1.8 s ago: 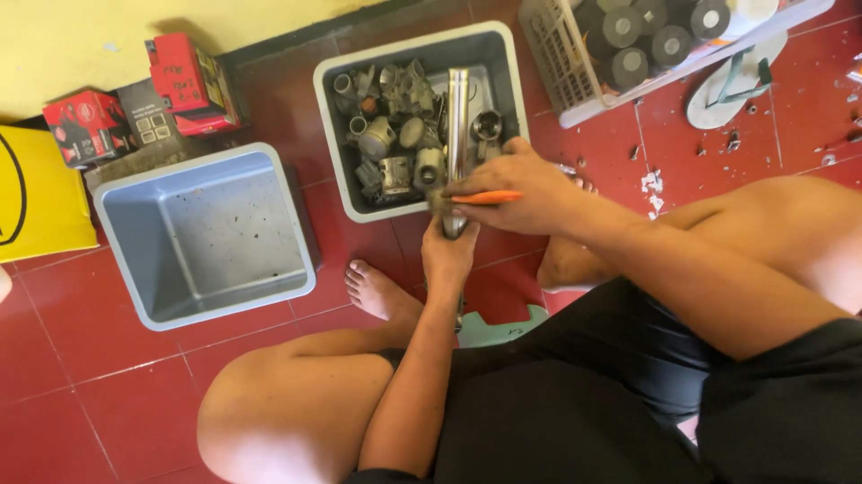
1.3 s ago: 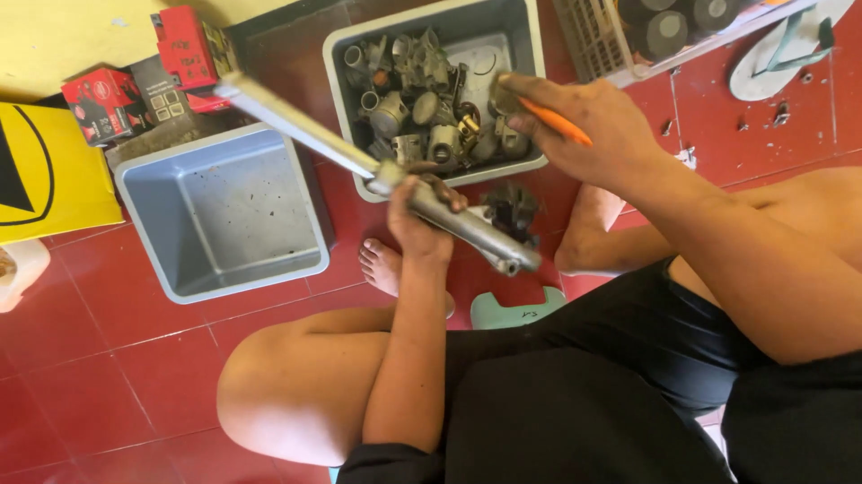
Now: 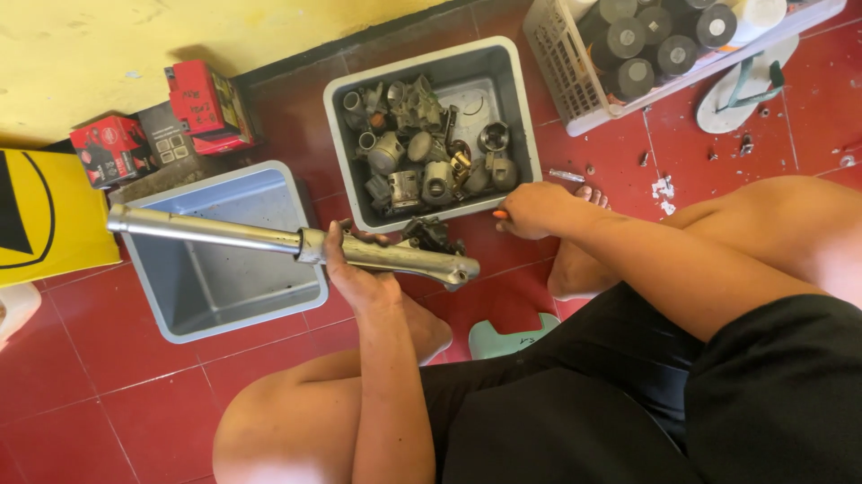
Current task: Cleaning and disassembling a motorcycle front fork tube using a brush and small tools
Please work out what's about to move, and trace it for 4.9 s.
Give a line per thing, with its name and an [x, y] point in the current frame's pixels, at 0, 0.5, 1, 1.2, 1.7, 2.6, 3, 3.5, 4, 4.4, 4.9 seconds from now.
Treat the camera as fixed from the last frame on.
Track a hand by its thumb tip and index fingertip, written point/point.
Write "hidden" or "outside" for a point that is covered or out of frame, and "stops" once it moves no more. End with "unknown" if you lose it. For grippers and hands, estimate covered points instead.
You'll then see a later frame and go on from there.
silver motorcycle fork leg with brake caliper: [323, 247] [333, 231] [360, 234] [350, 239] [318, 257] [268, 292] [294, 285] [326, 262] [328, 262] [296, 294] [301, 324]
orange-handled paintbrush: [501, 214] [525, 235] [509, 240] [507, 235] [502, 223] [539, 189] [511, 216] [548, 211] [541, 184] [515, 170] [509, 176]
left hand: [328, 223]/[339, 223] [345, 207]/[356, 209] [360, 234]/[380, 193] [335, 245]/[366, 187] [307, 254]/[349, 223] [243, 304]/[278, 260] [241, 302]/[290, 266] [257, 283]/[335, 226] [270, 285]/[334, 226] [252, 340]/[324, 276] [274, 383]/[335, 293]
right hand: [504, 223]/[511, 220] [527, 241]/[538, 237] [511, 244]/[522, 239] [513, 244]/[520, 240] [498, 236]/[516, 231] [562, 175]/[549, 187] [536, 200]/[473, 205] [507, 275]/[527, 193] [499, 294]/[510, 226] [487, 270]/[491, 206] [485, 269]/[484, 209]

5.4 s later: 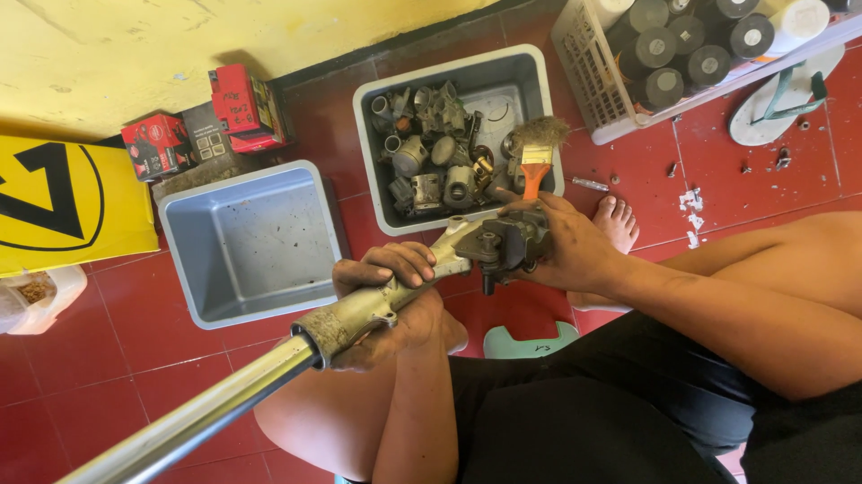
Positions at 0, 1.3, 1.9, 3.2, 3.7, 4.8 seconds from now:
silver motorcycle fork leg with brake caliper: [353, 319] [411, 375] [348, 234] [431, 213] [454, 225] [461, 233]
orange-handled paintbrush: [535, 177] [518, 204] [565, 158] [549, 236] [548, 219] [607, 200]
left hand: [350, 371]/[382, 283] [449, 393]/[428, 330] [309, 247]/[372, 222] [394, 218]/[460, 182] [432, 237]/[484, 214] [465, 257]/[487, 211]
right hand: [502, 277]/[503, 210] [495, 295]/[500, 238] [567, 154]/[533, 148] [538, 247]/[522, 217] [536, 220]/[517, 212] [598, 197]/[571, 189]

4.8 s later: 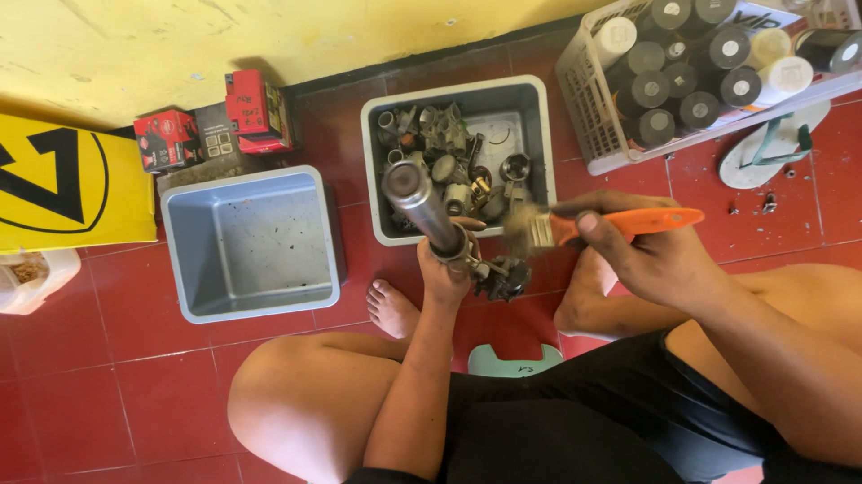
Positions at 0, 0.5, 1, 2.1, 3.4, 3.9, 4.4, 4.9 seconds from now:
silver motorcycle fork leg with brake caliper: [453, 249] [475, 251] [413, 230] [324, 266] [358, 342] [362, 374] [407, 391] [412, 375]
orange-handled paintbrush: [593, 226] [623, 220] [582, 180] [540, 191] [514, 270] [520, 245] [502, 263] [519, 249]
left hand: [455, 271]/[478, 229] [514, 268]/[491, 230] [404, 215]/[436, 224] [301, 299]/[369, 247] [370, 384]/[387, 289] [434, 343]/[408, 317] [438, 365]/[463, 340] [449, 349]/[463, 327]
right hand: [584, 223]/[559, 214] [583, 213]/[562, 232] [573, 193]/[564, 171] [535, 184]/[517, 172] [495, 264]/[492, 279] [515, 231]/[503, 244] [479, 259]/[499, 282] [500, 246]/[512, 265]

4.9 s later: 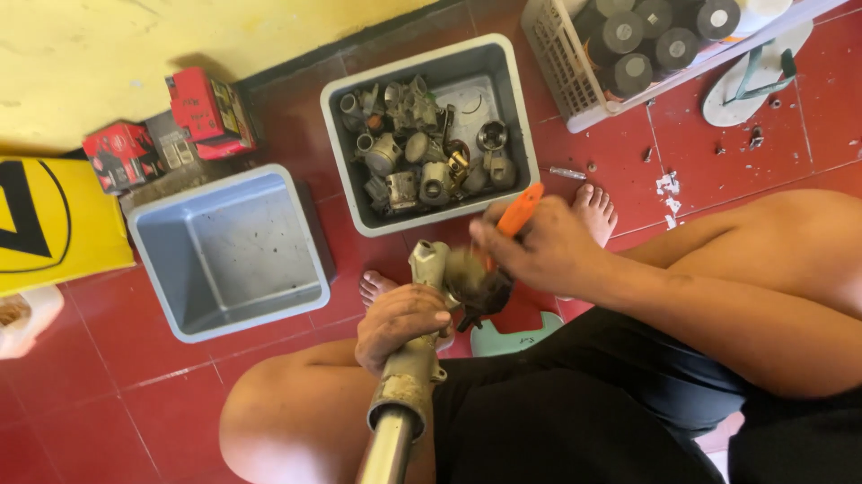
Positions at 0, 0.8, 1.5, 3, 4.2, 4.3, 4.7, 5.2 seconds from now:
silver motorcycle fork leg with brake caliper: [407, 376] [309, 301] [325, 274] [386, 240] [494, 253] [491, 248] [410, 192] [383, 102]
orange-handled paintbrush: [501, 234] [481, 231] [512, 204] [502, 219] hidden hidden hidden hidden
left hand: [442, 346]/[453, 322] [262, 319]/[303, 272] [273, 290]/[323, 256] [409, 222]/[410, 238] [512, 271]/[498, 261] [511, 257]/[498, 258] [429, 170]/[430, 195] [379, 53]/[412, 81]
right hand: [481, 234]/[496, 252] [476, 217]/[445, 224] [490, 198]/[502, 244] [512, 240]/[522, 230] [538, 172]/[516, 133] [542, 189]/[520, 118] [468, 339]/[462, 225] [449, 307]/[401, 247]

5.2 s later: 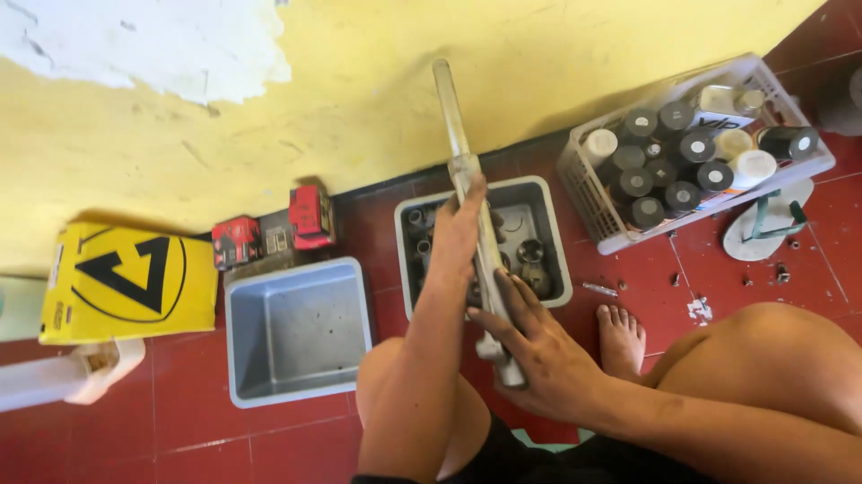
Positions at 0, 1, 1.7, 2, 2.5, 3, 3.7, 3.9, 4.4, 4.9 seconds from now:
silver motorcycle fork leg with brake caliper: [473, 208] [462, 173] [456, 194] [455, 167] [457, 172] [461, 170] [460, 191] [465, 192] [455, 201] [469, 186]
left hand: [476, 179]/[489, 199] [464, 145]/[474, 160] [455, 165]/[468, 185] [452, 136]/[470, 159] [459, 142]/[472, 166] [455, 141]/[476, 168] [457, 162]/[477, 188] [460, 159]/[477, 188] [451, 173]/[473, 199] [463, 151]/[480, 183]
right hand: [501, 370]/[474, 310] [486, 349]/[475, 300] [477, 383]/[461, 345] [478, 350]/[464, 304] [468, 338]/[458, 313] [480, 350]/[470, 320] [480, 364]/[467, 321] [485, 355]/[475, 324] [490, 363]/[470, 339] [493, 351]/[478, 319]

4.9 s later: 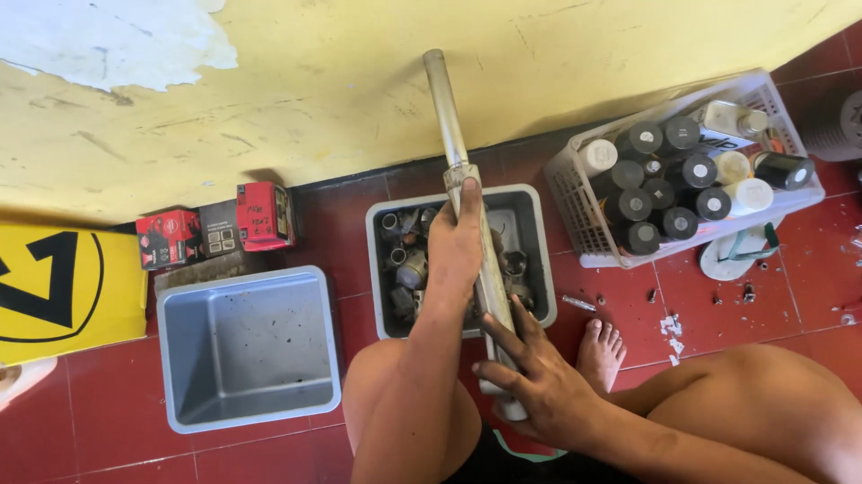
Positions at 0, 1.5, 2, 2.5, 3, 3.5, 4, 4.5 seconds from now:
silver motorcycle fork leg with brake caliper: [471, 218] [360, 389] [281, 374] [403, 306] [502, 278] [498, 271] [492, 276] [511, 280]
orange-handled paintbrush: hidden [534, 375] [519, 364] [503, 310] [583, 303] [624, 236] [596, 269] [579, 308]
left hand: [467, 183]/[483, 214] [397, 383]/[375, 372] [309, 339]/[296, 351] [431, 312]/[407, 307] [519, 294]/[492, 267] [529, 289]/[501, 266] [524, 295]/[497, 274] [515, 302]/[493, 269]
right hand: [494, 395]/[480, 367] [561, 357]/[564, 344] [529, 365]/[517, 347] [505, 327]/[507, 288] [548, 294]/[558, 278] [592, 234]/[602, 221] [570, 254]/[572, 245] [550, 298]/[554, 285]

